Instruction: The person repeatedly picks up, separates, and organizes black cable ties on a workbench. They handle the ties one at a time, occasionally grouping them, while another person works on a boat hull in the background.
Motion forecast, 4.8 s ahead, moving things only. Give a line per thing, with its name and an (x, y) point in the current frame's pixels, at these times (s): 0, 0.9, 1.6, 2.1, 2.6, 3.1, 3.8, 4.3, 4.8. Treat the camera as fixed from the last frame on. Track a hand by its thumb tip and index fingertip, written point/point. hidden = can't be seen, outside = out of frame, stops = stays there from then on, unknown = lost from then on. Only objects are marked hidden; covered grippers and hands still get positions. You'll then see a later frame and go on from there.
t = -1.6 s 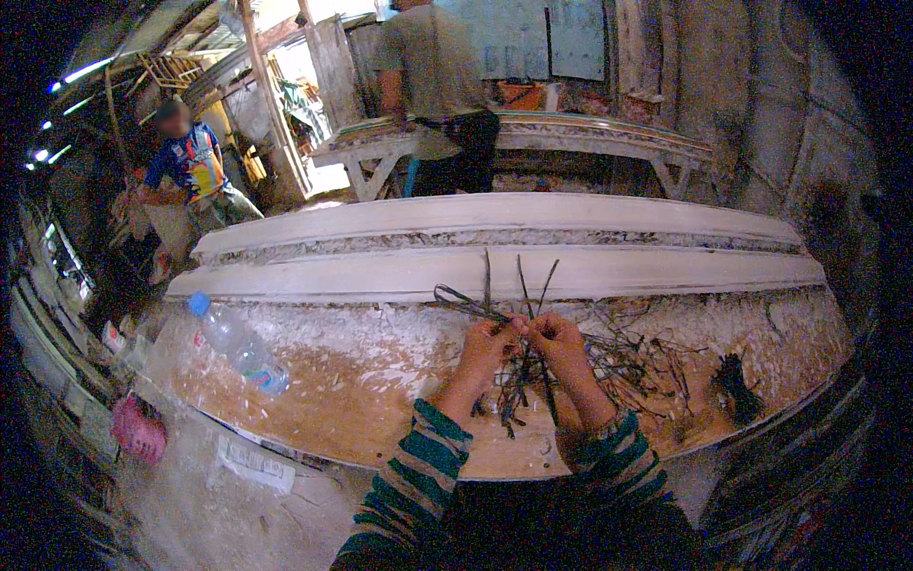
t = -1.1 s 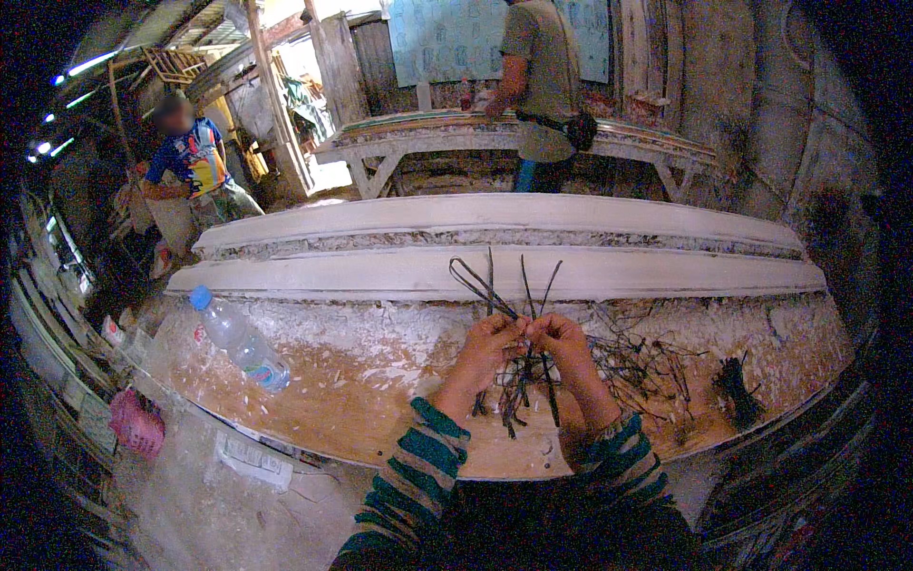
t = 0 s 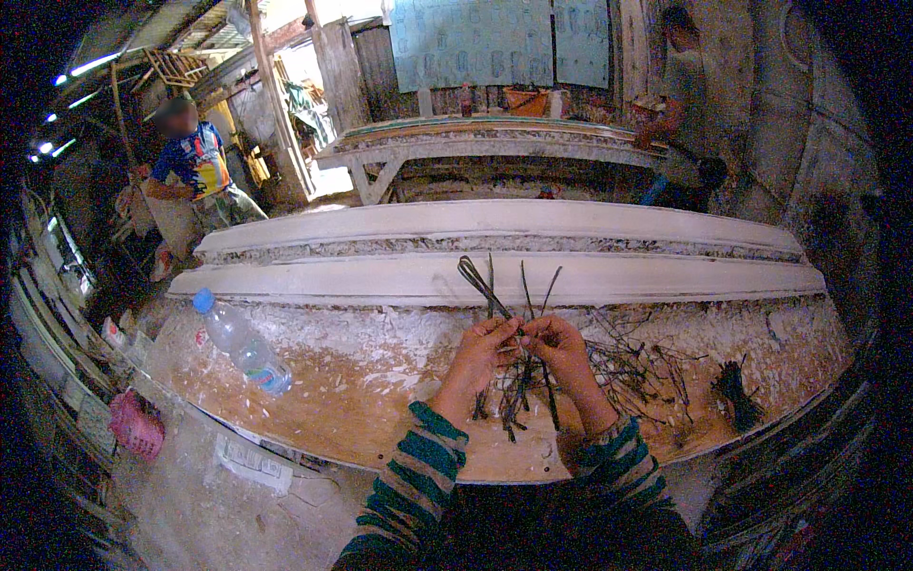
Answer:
looped black tie strip: (494, 300) (497, 305) (489, 313) (502, 303) (512, 309) (526, 308) (533, 321) (544, 317) (533, 327)
left hand: (512, 322)/(519, 326) (521, 327)/(524, 329) (522, 326)/(523, 331) (521, 328)/(515, 331) (524, 335)/(514, 331) (526, 334)/(516, 330) (519, 331)/(520, 329) (522, 333)/(522, 325) (527, 335)/(521, 329)

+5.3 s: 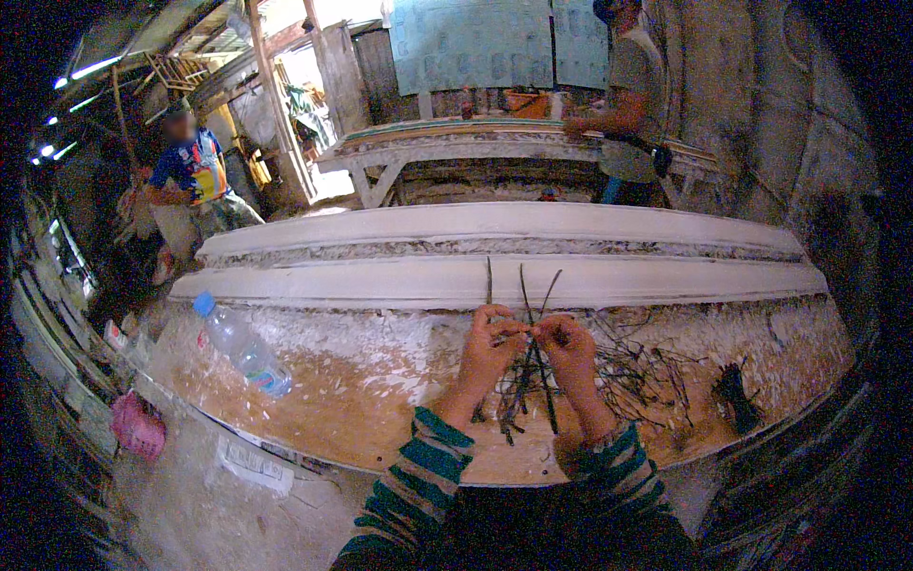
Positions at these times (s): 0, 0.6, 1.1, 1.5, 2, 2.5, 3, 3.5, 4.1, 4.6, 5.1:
left hand: (527, 336)/(510, 314) (523, 332)/(511, 316) (524, 336)/(513, 315) (524, 335)/(518, 325) (522, 332)/(521, 330) (520, 337)/(521, 327) (525, 337)/(523, 330) (527, 338)/(527, 333) (521, 331)/(519, 331) (510, 327)/(509, 331) (515, 323)/(514, 324)
right hand: (536, 332)/(541, 331) (533, 337)/(534, 329) (533, 338)/(537, 333) (532, 337)/(535, 340) (532, 335)/(529, 335) (533, 331)/(531, 330) (530, 335)/(532, 336) (531, 338)/(532, 335) (526, 339)/(526, 335) (523, 341)/(520, 337) (528, 336)/(536, 322)

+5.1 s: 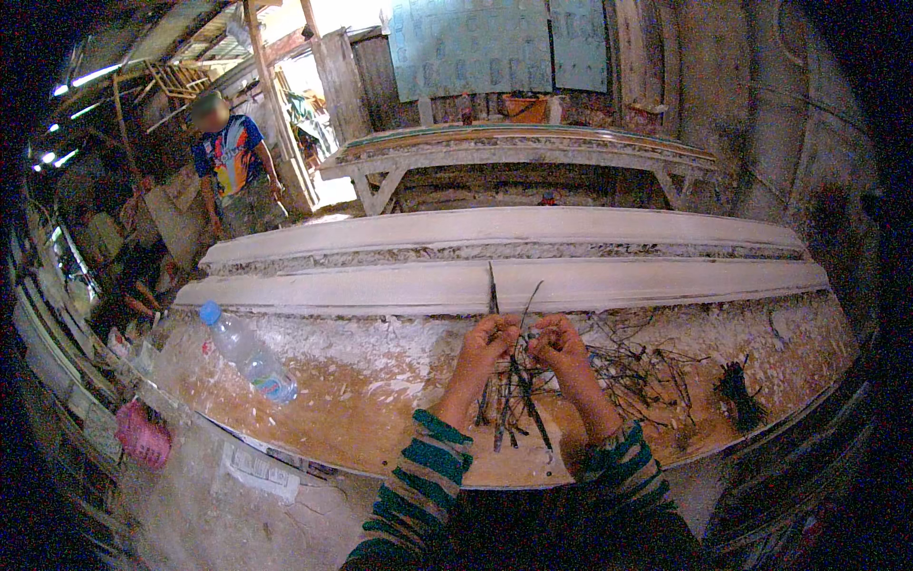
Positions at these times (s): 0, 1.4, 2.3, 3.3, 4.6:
looped black tie strip: (524, 334) (533, 338) (529, 326) (521, 327) (553, 343)
left hand: (517, 327)/(517, 328) (531, 355)/(529, 324) (522, 353)/(526, 323) (492, 322)/(486, 313) (538, 368)/(537, 365)
right hand: (530, 340)/(538, 325) (564, 323)/(558, 308) (541, 340)/(542, 329) (558, 328)/(554, 313) (574, 316)/(574, 296)

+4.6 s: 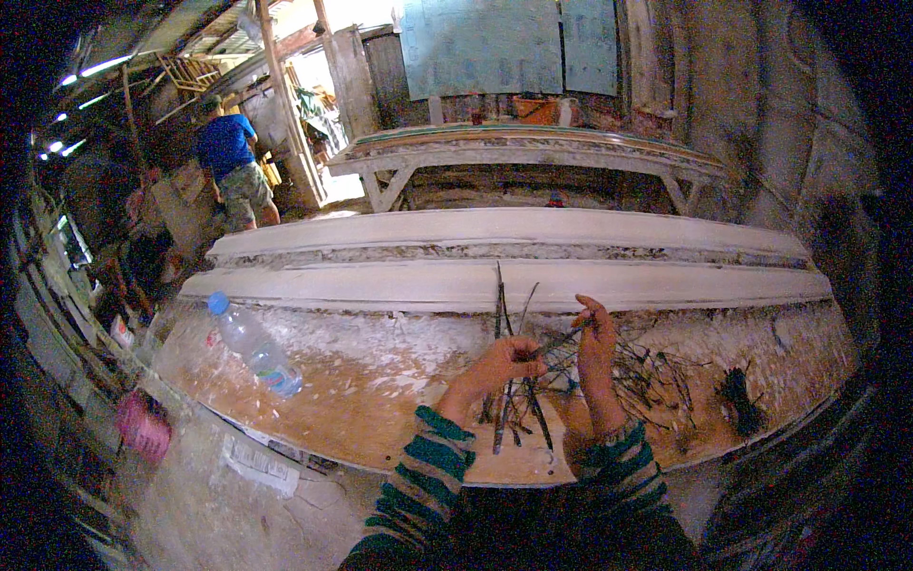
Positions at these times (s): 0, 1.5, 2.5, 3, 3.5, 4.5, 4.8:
looped black tie strip: (558, 343) (536, 340) (497, 340) (522, 337) (551, 361) (509, 346) (518, 343)
left hand: (543, 368)/(542, 364) (535, 350)/(529, 346) (485, 318)/(481, 318) (513, 331)/(509, 330) (545, 389)/(534, 386) (493, 321)/(488, 326) (507, 330)/(501, 334)
right hand: (579, 316)/(580, 297) (547, 337)/(550, 335) (512, 372)/(512, 371) (528, 355)/(532, 354) (561, 332)/(566, 330) (523, 370)/(523, 364) (523, 366)/(532, 363)

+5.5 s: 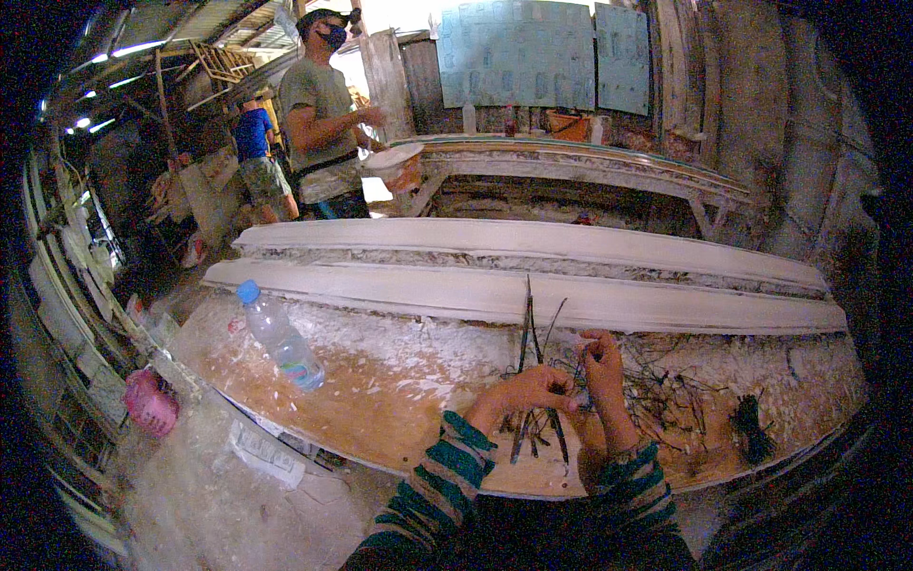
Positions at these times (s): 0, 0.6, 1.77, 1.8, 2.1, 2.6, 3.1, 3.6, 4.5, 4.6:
looped black tie strip: (579, 374) (550, 340) (557, 350) (557, 350) (574, 364) (564, 340) (520, 349) (530, 357) (579, 364) (579, 363)
left hand: (575, 407)/(564, 406) (527, 332)/(520, 334) (549, 350)/(541, 348) (552, 352)/(543, 350) (570, 383)/(565, 381) (546, 344)/(538, 344) (511, 324)/(502, 325) (524, 330)/(517, 332) (573, 397)/(563, 391) (571, 389)/(561, 387)
right hand: (585, 349)/(583, 341) (576, 350)/(581, 346) (566, 358)/(576, 360) (567, 357)/(577, 359) (580, 348)/(590, 349) (583, 347)/(585, 340) (536, 384)/(535, 376) (541, 385)/(539, 378) (587, 341)/(595, 331) (585, 341)/(592, 330)

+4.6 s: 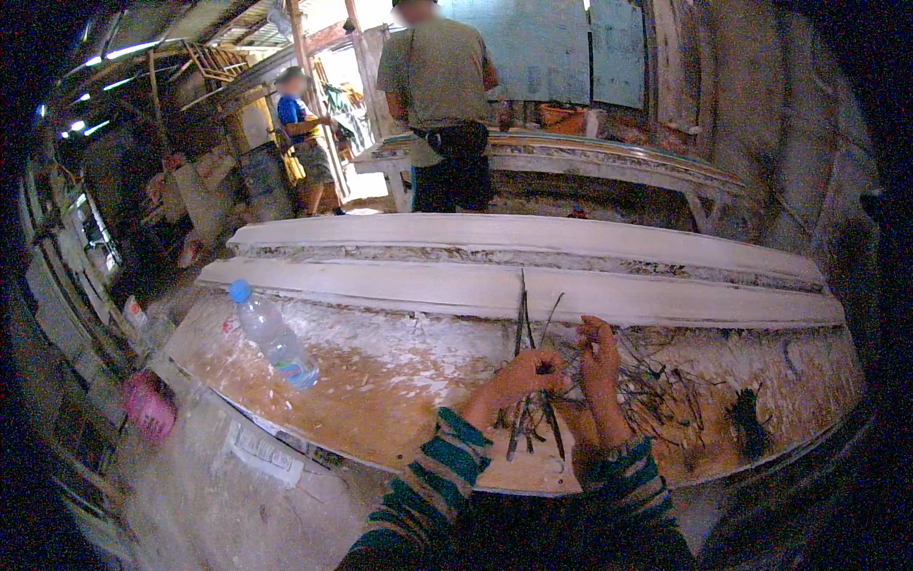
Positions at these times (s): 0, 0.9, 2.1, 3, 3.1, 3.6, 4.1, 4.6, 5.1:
looped black tie strip: (573, 358) (524, 353) (579, 365) (537, 340) (535, 341) (528, 344) (552, 347) (573, 358) (568, 351)
left hand: (566, 385)/(555, 382) (524, 329)/(513, 333) (577, 397)/(572, 398) (515, 325)/(508, 325) (515, 325)/(504, 327) (516, 324)/(509, 330) (548, 353)/(542, 352) (571, 381)/(567, 378) (563, 366)/(559, 373)
right hand: (579, 336)/(586, 325) (531, 384)/(531, 375) (580, 340)/(583, 332) (555, 353)/(558, 353) (555, 353)/(554, 355) (548, 364)/(542, 362) (561, 354)/(565, 351) (578, 343)/(587, 346) (575, 338)/(582, 333)

